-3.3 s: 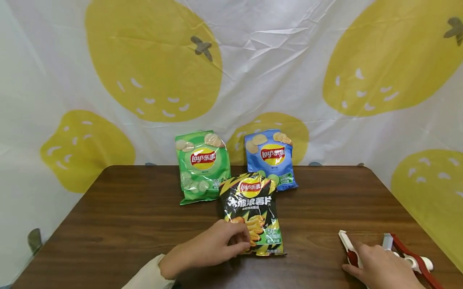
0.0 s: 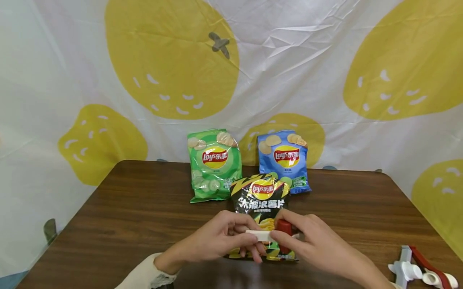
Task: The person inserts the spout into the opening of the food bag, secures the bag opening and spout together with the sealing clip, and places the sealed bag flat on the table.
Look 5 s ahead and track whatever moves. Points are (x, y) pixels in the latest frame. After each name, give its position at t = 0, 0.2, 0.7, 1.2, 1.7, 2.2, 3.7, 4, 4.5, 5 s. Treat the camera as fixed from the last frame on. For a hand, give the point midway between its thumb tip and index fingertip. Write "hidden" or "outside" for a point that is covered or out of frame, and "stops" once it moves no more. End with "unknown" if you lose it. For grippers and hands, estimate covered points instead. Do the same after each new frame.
black and yellow chip bag: (262, 214) (262, 214) (262, 214) (262, 214) (262, 214) (262, 214) (261, 216) (262, 214) (260, 199) (257, 199)
red spout with cap: (284, 230) (280, 227) (277, 226) (276, 229) (276, 232) (284, 225) (290, 207) (287, 209) (288, 204) (291, 209)
white sealing clip: (269, 236) (270, 233) (271, 232) (269, 233) (267, 240) (279, 270) (278, 274) stops
left hand: (262, 234) (259, 229) (263, 228) (259, 219) (252, 218) (259, 240) (237, 187) (241, 188) (240, 178) (238, 170)
right hand: (273, 228) (274, 223) (276, 219) (276, 223) (275, 225) (284, 216) (292, 196) (287, 197) (289, 192) (288, 198)

